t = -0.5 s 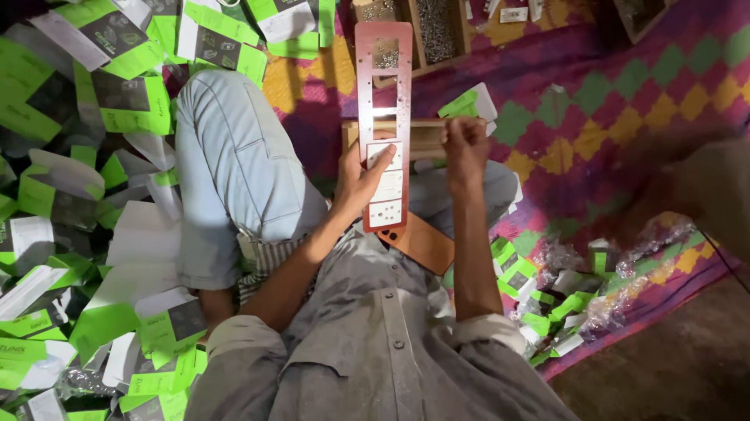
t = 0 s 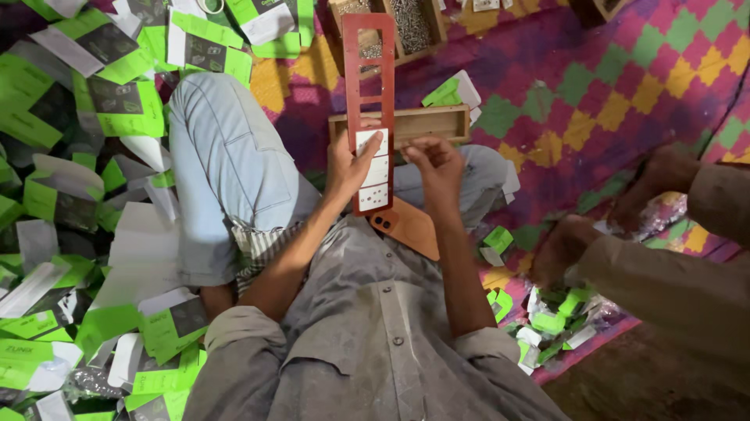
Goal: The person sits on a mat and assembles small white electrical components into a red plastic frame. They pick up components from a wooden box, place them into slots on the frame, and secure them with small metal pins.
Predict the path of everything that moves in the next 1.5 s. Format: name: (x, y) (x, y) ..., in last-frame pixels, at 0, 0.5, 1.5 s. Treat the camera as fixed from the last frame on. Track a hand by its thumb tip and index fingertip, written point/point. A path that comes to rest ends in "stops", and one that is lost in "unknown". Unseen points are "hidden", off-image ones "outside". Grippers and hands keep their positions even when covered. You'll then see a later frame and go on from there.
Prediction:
red plastic frame with white components: (370, 116) (375, 118) (391, 124)
left hand: (379, 136)/(376, 126) (381, 139)/(377, 128) (391, 195)/(399, 138)
right hand: (410, 150)/(415, 144) (398, 144)/(399, 140) (425, 151)/(418, 150)

